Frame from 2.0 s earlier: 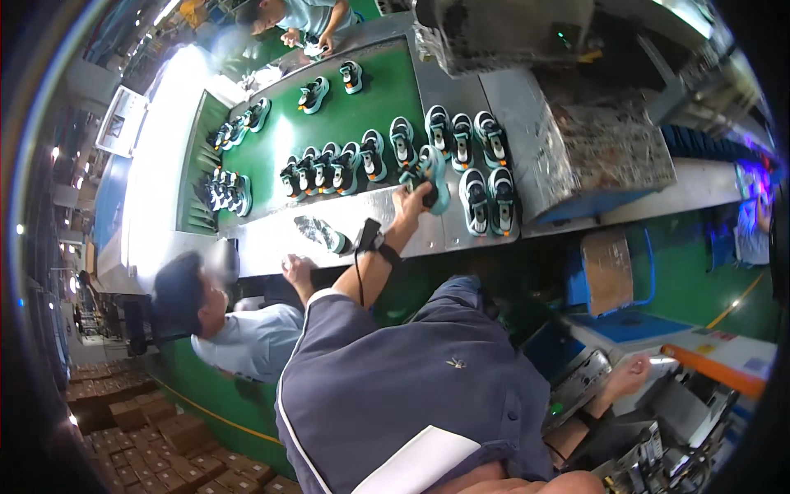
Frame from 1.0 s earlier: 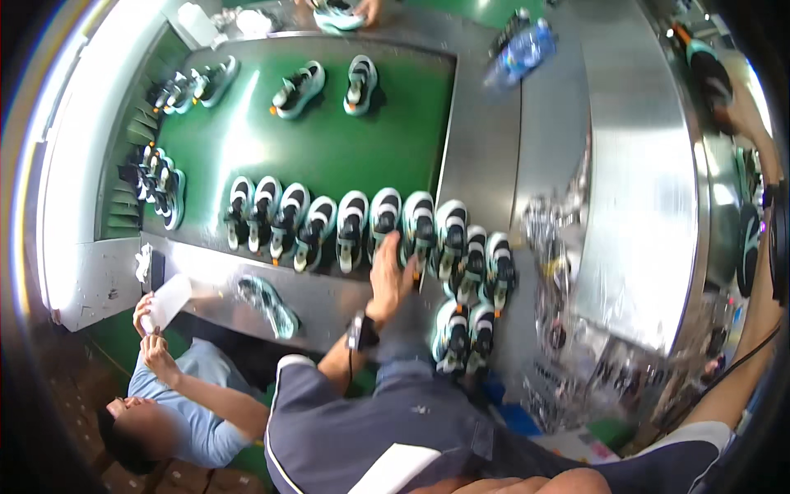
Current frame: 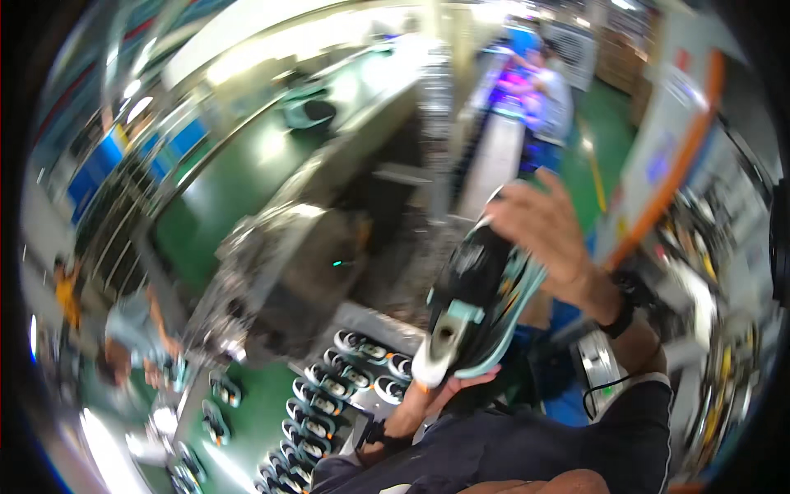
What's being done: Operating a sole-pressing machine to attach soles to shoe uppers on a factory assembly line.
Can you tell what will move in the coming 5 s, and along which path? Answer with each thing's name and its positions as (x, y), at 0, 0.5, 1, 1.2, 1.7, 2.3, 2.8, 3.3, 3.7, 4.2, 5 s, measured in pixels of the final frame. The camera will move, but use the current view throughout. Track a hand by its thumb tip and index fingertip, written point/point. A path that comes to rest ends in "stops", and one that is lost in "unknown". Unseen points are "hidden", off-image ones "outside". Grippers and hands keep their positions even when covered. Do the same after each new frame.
black and mint sneaker: (481, 296) (678, 360) (702, 427) (705, 424) (691, 358) (699, 346) hidden hidden hidden hidden hidden
black and mint sneaker: hidden (730, 375) (706, 351) (699, 344) (701, 321) (612, 365) (436, 430) (267, 385) (235, 346) hidden hidden
black and mint sneaker: hidden hidden hidden hidden hidden hidden hidden (207, 211) (201, 212) (201, 198) (672, 361)
left hand: (441, 350)/(477, 339) (667, 359)/(668, 345) (694, 357)/(688, 337) (689, 360)/(685, 342) (657, 342)/(649, 332) (568, 393)/(573, 380) (426, 428)/(422, 424) (278, 381)/(282, 385) (257, 343)/(244, 349) (346, 384)/(354, 379) (663, 368)/(664, 346)
right hand: (509, 252)/(496, 218) (672, 386)/(685, 366) (699, 433)/(708, 431) (709, 428)/(715, 428) (698, 350)/(701, 356) (613, 375)/(614, 372) (604, 312)/(604, 308) (252, 166)/(213, 187) (215, 193)/(199, 196) (202, 193)/(193, 147) (673, 387)/(681, 363)

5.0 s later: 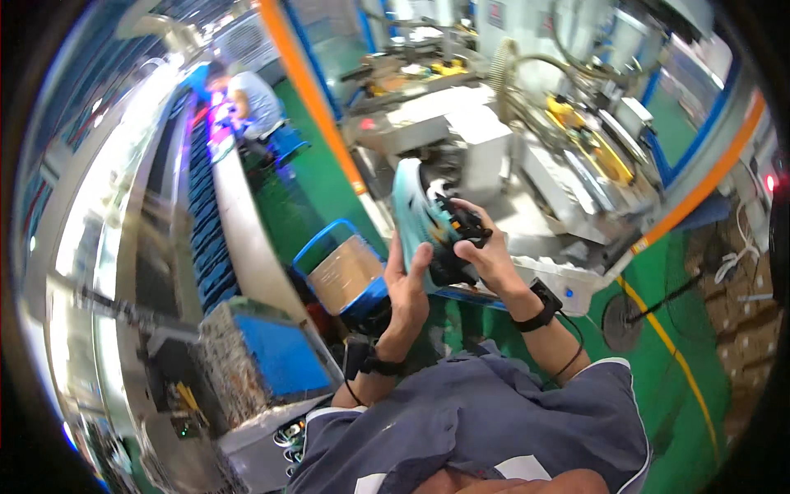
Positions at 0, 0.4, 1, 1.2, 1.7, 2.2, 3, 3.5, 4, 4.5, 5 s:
black and mint sneaker: (432, 225) (591, 197) (592, 148) (533, 138) (502, 128) (511, 141) hidden hidden hidden hidden hidden
black and mint sneaker: hidden (554, 139) (520, 146) (482, 158) (382, 255) (389, 376) outside outside outside stops
black and mint sneaker: hidden hidden hidden hidden hidden hidden hidden hidden hidden (291, 363) (528, 218)
left hand: (424, 247)/(412, 220) (548, 165)/(532, 159) (516, 153)/(512, 154) (474, 182)/(471, 182) (390, 288)/(378, 284) (402, 378)/(401, 378) outside outside (306, 475)/(308, 477) (279, 379)/(312, 352) (517, 217)/(503, 198)
right hand: (460, 247)/(455, 205) (597, 206)/(607, 191) (591, 133)/(597, 132) (533, 122)/(545, 122) (494, 138)/(499, 134) (452, 259)/(447, 255) (102, 408)/(97, 399) unknown

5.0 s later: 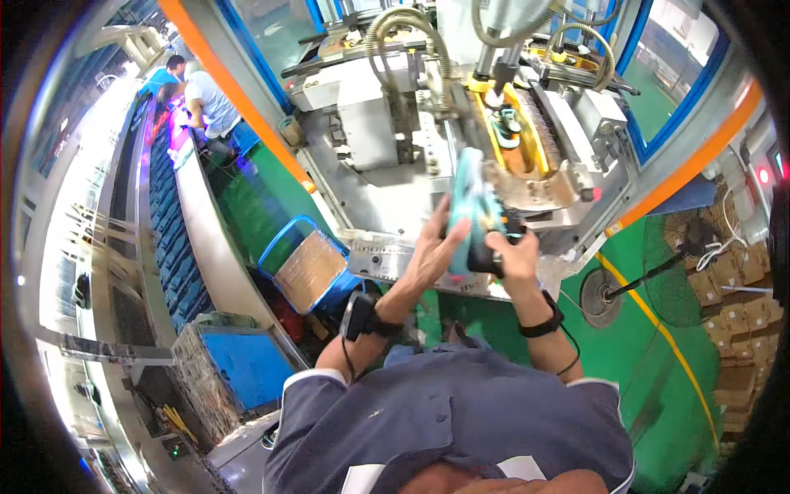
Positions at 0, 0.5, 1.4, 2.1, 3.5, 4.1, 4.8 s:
black and mint sneaker: (481, 216) (608, 219) (470, 126) (463, 126) hidden hidden hidden
black and mint sneaker: (505, 125) (475, 111) (318, 266) (349, 445) (327, 491) stops
black and mint sneaker: (301, 470) (301, 470) (301, 470) (301, 470) (272, 475) (301, 414) (309, 435)
left hand: (466, 219)/(452, 194) (485, 129)/(462, 116) (328, 307)/(320, 299) (361, 440)/(360, 439) (305, 469)/(283, 484) (312, 430)/(297, 410) (319, 448)/(309, 425)
right hand: (486, 238)/(498, 213) (615, 224)/(628, 212) (464, 115)/(478, 104) (409, 248)/(407, 243) (272, 451)/(260, 433) (275, 383)/(298, 400) (263, 465)/(309, 468)

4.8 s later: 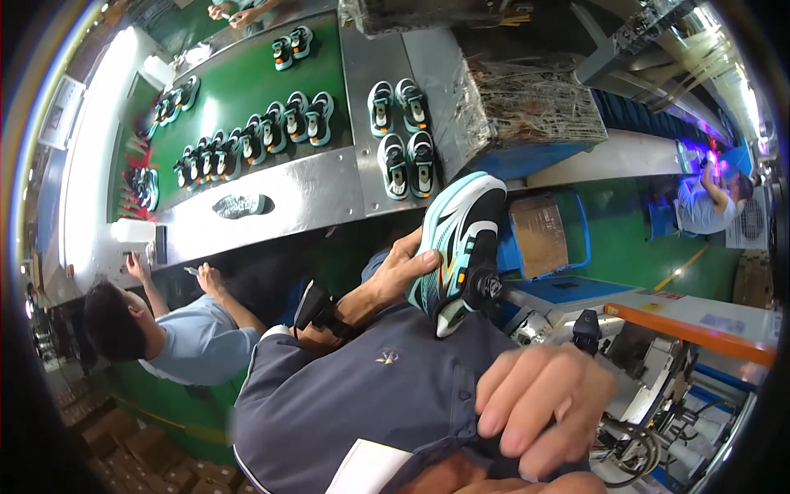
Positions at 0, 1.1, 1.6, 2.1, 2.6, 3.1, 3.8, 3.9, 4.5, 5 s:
black and mint sneaker: (459, 251) (479, 248) (483, 240) (472, 307) (447, 396) (441, 419) (420, 429) stops
left hand: (436, 254)/(453, 226) (459, 242)/(479, 221) (448, 229)/(467, 221) (500, 293)/(471, 314) (476, 411)/(457, 398) (466, 435)/(456, 418) (439, 438)/(432, 425) stops
right hand: (579, 456)/(520, 445) (529, 230)/(515, 193) (518, 254)/(531, 221) (434, 433)/(432, 431) (425, 441)/(426, 441) (429, 435)/(428, 433) (434, 452)/(441, 450) (434, 450)/(441, 449) (443, 449)/(444, 448) (442, 448)/(440, 449)

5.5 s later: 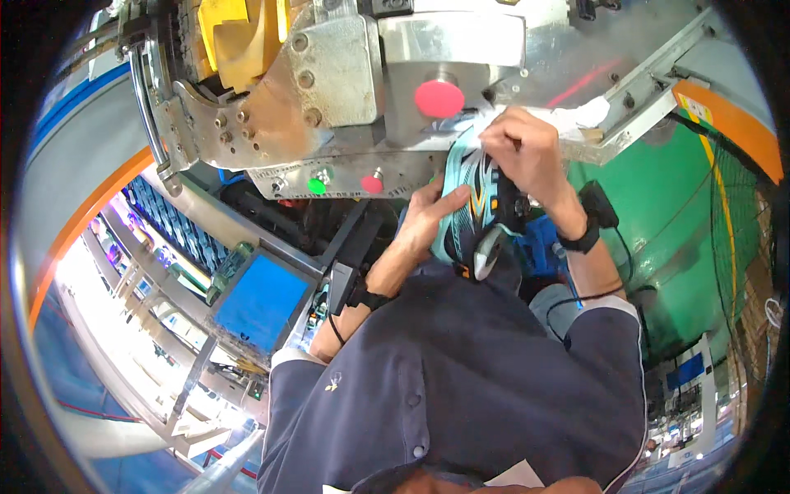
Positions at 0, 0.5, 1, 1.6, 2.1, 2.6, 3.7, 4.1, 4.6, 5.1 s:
black and mint sneaker: (479, 198) (478, 196) (484, 195) (484, 197) (463, 214) (360, 278) (353, 327) stops
black and mint sneaker: hidden hidden hidden hidden hidden hidden hidden (271, 422) (266, 422) (215, 417)
left hand: (465, 185)/(469, 177) (464, 184)/(472, 177) (467, 187)/(474, 179) (466, 186)/(474, 178) (436, 218)/(453, 195) (345, 280)/(369, 254) (347, 322)/(358, 323) (343, 315)/(353, 325) (349, 310)/(356, 320) (294, 358)/(285, 343)
right hand: (501, 122)/(501, 122) (500, 125)/(500, 124) (506, 119)/(507, 119) (508, 117)/(508, 116) (531, 102)/(525, 93) (340, 246)/(336, 221) (239, 425)/(234, 421) (250, 422)/(251, 428) (253, 417)/(252, 422) (223, 417)/(207, 410)

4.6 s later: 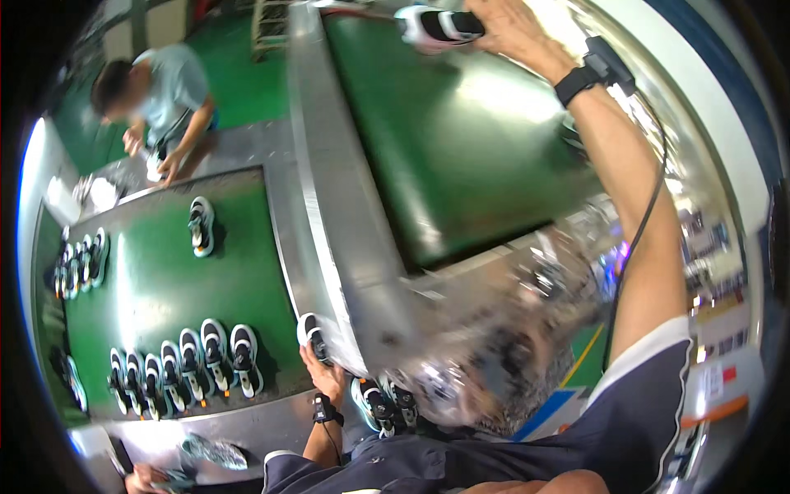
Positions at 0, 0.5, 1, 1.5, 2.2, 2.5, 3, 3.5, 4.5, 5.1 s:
black and mint sneaker: (441, 27) (657, 407) outside outside outside outside outside hidden hidden hidden
black and mint sneaker: outside outside outside outside (566, 492) (550, 478) (482, 493) (290, 385) (247, 360) hidden
left hand: (336, 360)/(309, 343) (474, 449)/(480, 429) outside outside outside/(562, 486) (543, 489)/(542, 475) outside/(465, 491) (306, 395)/(289, 390) (315, 366)/(287, 350) (559, 486)/(559, 475)
right hand: (480, 34)/(484, 14) (642, 428)/(657, 403) outside outside outside outside (492, 491)/(493, 489) (590, 435)/(591, 429) unknown

